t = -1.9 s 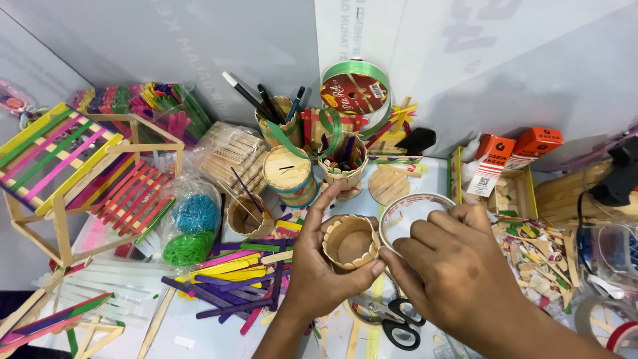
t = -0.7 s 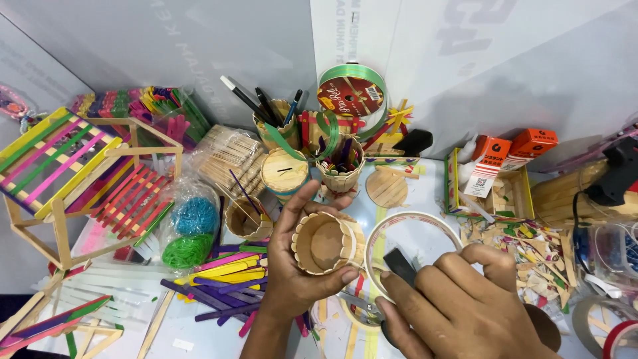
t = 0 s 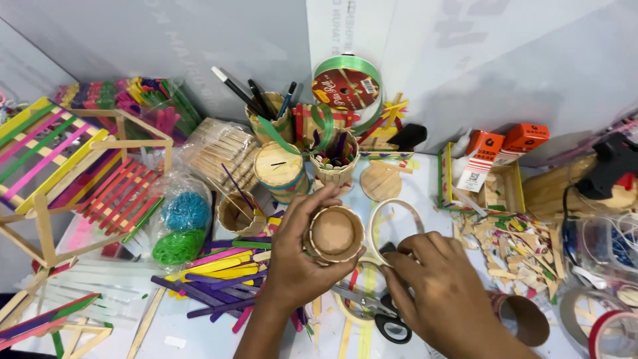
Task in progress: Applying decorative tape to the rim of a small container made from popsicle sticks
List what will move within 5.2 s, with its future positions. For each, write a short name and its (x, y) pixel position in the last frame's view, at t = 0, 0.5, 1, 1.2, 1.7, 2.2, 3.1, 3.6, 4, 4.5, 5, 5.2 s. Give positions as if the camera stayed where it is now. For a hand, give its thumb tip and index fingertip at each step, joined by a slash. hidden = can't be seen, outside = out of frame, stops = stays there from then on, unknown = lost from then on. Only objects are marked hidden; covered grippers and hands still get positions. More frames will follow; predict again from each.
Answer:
small round popsicle-stick container: (335, 234) (353, 233) (352, 229) (350, 224) (350, 229) (343, 227) (341, 228) (342, 229) (342, 229) (306, 222) (312, 223) (338, 239)
white double-sided tape roll: (395, 232) (389, 243) (387, 247) (382, 250) (385, 257) (375, 259) (376, 264) (376, 267) (376, 269) (351, 264) (359, 267) (366, 296)
left hand: (361, 249)/(331, 184) (371, 253)/(354, 191) (379, 254)/(353, 187) (376, 249)/(350, 189) (377, 256)/(350, 192) (365, 250)/(341, 188) (359, 257)/(345, 188) (360, 257)/(345, 187) (360, 257)/(345, 186) (324, 252)/(304, 177) (329, 257)/(315, 180) (348, 279)/(348, 194)
right hand: (381, 270)/(384, 258) (372, 274)/(386, 278) (388, 284)/(393, 267) (387, 286)/(381, 262) (386, 289)/(381, 272) (388, 287)/(381, 271) (407, 286)/(399, 269) (404, 288)/(396, 273) (402, 288)/(394, 278) (420, 265)/(414, 249) (395, 275)/(390, 259) (400, 274)/(401, 242)

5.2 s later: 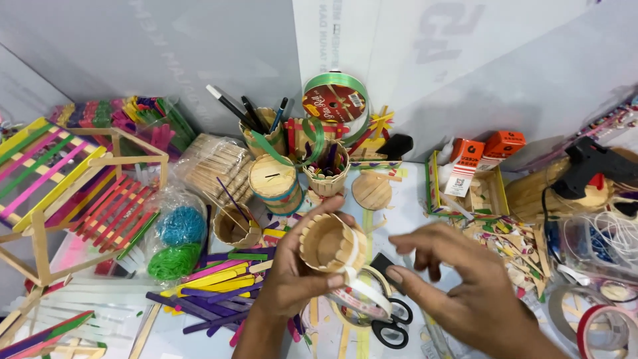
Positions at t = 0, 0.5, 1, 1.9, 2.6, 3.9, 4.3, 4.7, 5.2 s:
small round popsicle-stick container: (331, 244) (345, 256) (347, 254) (345, 254) (344, 255) (343, 255) (343, 255) (344, 254) (337, 244)
white double-sided tape roll: (360, 298) (370, 314) (372, 309) (372, 306) (371, 304) (370, 304) (370, 304) (370, 305) (369, 283)
left hand: (342, 281)/(340, 201) (351, 294)/(363, 233) (354, 292)/(362, 224) (352, 294)/(358, 221) (353, 294)/(359, 220) (351, 295)/(358, 220) (351, 292)/(357, 219) (352, 293)/(358, 220) (353, 278)/(346, 204)
right hand: (392, 275)/(391, 245) (369, 276)/(352, 223) (365, 277)/(351, 228) (365, 272)/(350, 228) (363, 272)/(349, 229) (361, 272)/(350, 229) (363, 271)/(350, 229) (364, 271)/(349, 228) (362, 254)/(354, 228)

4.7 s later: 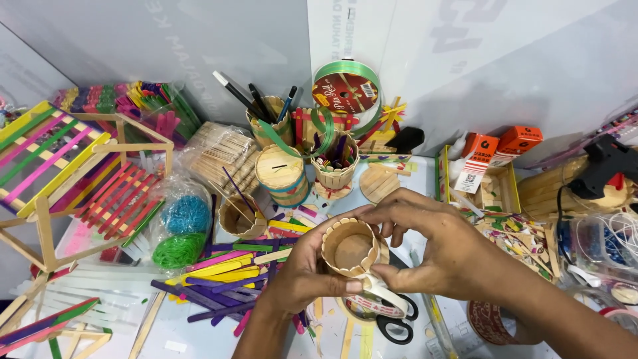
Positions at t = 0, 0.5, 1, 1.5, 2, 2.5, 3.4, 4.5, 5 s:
small round popsicle-stick container: (353, 248) (346, 238) (328, 233) (324, 236) (318, 234) (309, 230) (325, 245) (350, 248) (354, 258)
white double-sided tape roll: (379, 300) (378, 279) (372, 267) (368, 264) (362, 260) (352, 259) (367, 284) (353, 320) (349, 324)
yellow and clear utility knife: (438, 324) (438, 324) (438, 324) (421, 266) (445, 280) (459, 282) (537, 292) hidden hidden
small black rectangular block: (398, 262) (398, 262) (398, 262) (398, 262) (409, 257) (412, 239) (412, 238) hidden hidden
left hand: (360, 288)/(367, 214) (362, 273)/(356, 197) (347, 263)/(334, 186) (344, 265)/(324, 186) (341, 260)/(315, 186) (332, 256)/(304, 181) (348, 275)/(319, 195) (345, 281)/(373, 214) (344, 281)/(372, 240)
right hand: (373, 267)/(359, 222) (372, 249)/(364, 222) (433, 300)/(419, 281) (429, 295)/(432, 281) (449, 290)/(442, 275) (458, 293)/(433, 253) (467, 262)/(441, 244) (367, 242)/(357, 234) (355, 247)/(346, 243)

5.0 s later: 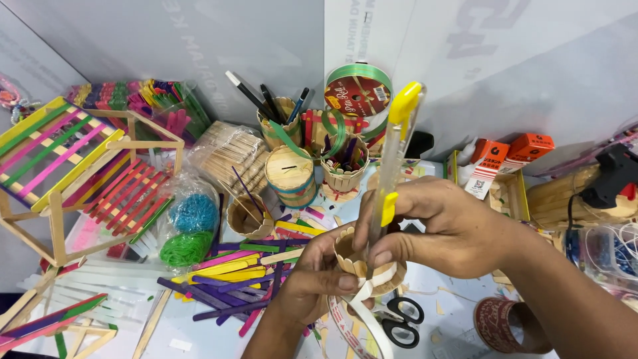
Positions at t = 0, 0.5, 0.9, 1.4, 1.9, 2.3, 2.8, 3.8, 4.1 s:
small round popsicle-stick container: (365, 261) (368, 265) (369, 266) stops
yellow and clear utility knife: (391, 179) (375, 185) (371, 184) (368, 186) (367, 188) (360, 190) (350, 191) (359, 187) (359, 186)
left hand: (355, 284)/(382, 244) (354, 285)/(375, 252) (355, 284)/(376, 253) (355, 286)/(376, 255) (354, 286)/(372, 259) (355, 287)/(374, 257) (358, 285)/(375, 251) (353, 282)/(373, 253) (352, 283)/(382, 249)
right hand: (370, 251)/(360, 246) (365, 254)/(357, 248) (367, 252)/(355, 246) (365, 254)/(354, 250) (367, 255)/(355, 251) (363, 257)/(355, 255) (356, 256)/(356, 256) stops

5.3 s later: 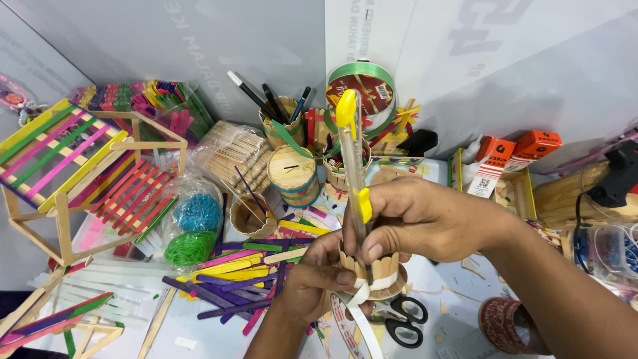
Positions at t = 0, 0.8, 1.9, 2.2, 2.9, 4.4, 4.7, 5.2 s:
small round popsicle-stick container: (372, 269) (370, 267) (355, 231) (356, 236) (360, 238) (376, 241) (375, 245) (369, 248)
white double-sided tape roll: (355, 327) (356, 326) (363, 301) (369, 301) (363, 306) (377, 298) (375, 303) (362, 321)
yellow and clear utility knife: (358, 185) (362, 187) (474, 149) (430, 227) (437, 299) stops
left hand: (351, 282)/(373, 254) (354, 279)/(374, 250) (354, 254)/(361, 191) (349, 256)/(355, 195) (361, 262)/(363, 194) (371, 262)/(375, 198) (364, 263)/(377, 202) (346, 257)/(379, 221)
right hand: (361, 251)/(353, 250) (368, 253)/(358, 253) (428, 220)/(415, 210) (427, 272)/(438, 255) (420, 277)/(420, 271) (406, 264)/(405, 270) (413, 258)/(413, 263) (426, 239)/(428, 251)

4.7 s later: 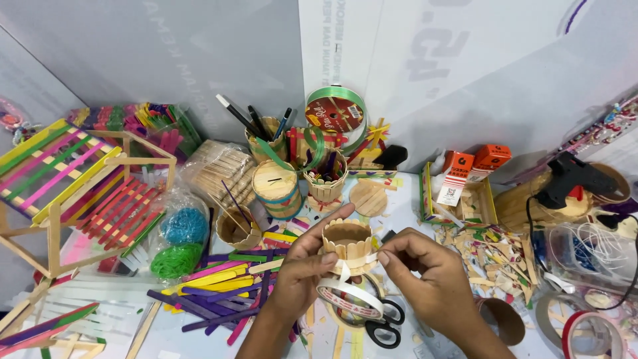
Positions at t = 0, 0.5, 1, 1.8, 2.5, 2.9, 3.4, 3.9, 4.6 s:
small round popsicle-stick container: (348, 245) (342, 248) (335, 242) (328, 249) (321, 247) (320, 245) (313, 240) (337, 250) (341, 253)
white double-sided tape roll: (349, 298) (337, 315) (343, 305) (298, 317) (300, 303) (300, 301) (299, 300) (315, 301) (317, 305)
short piece of green ribbon: (290, 164) (290, 164) (290, 164) (290, 164) (264, 146) (264, 135) (353, 183) (355, 182) (357, 192)
left hand: (337, 260)/(350, 208) (321, 255)/(352, 225) (317, 253)/(346, 224) (301, 261)/(347, 221) (294, 257)/(342, 220) (295, 256)/(340, 215) (293, 256)/(327, 203) (319, 265)/(346, 222) (326, 272)/(350, 224)
right hand: (383, 257)/(383, 261) (394, 241)/(397, 251) (396, 238)/(400, 251) (363, 243)/(382, 260) (269, 160)/(287, 160) (278, 143)/(285, 153) (349, 198)/(355, 206) (348, 205)/(343, 215) (392, 316)/(379, 305)

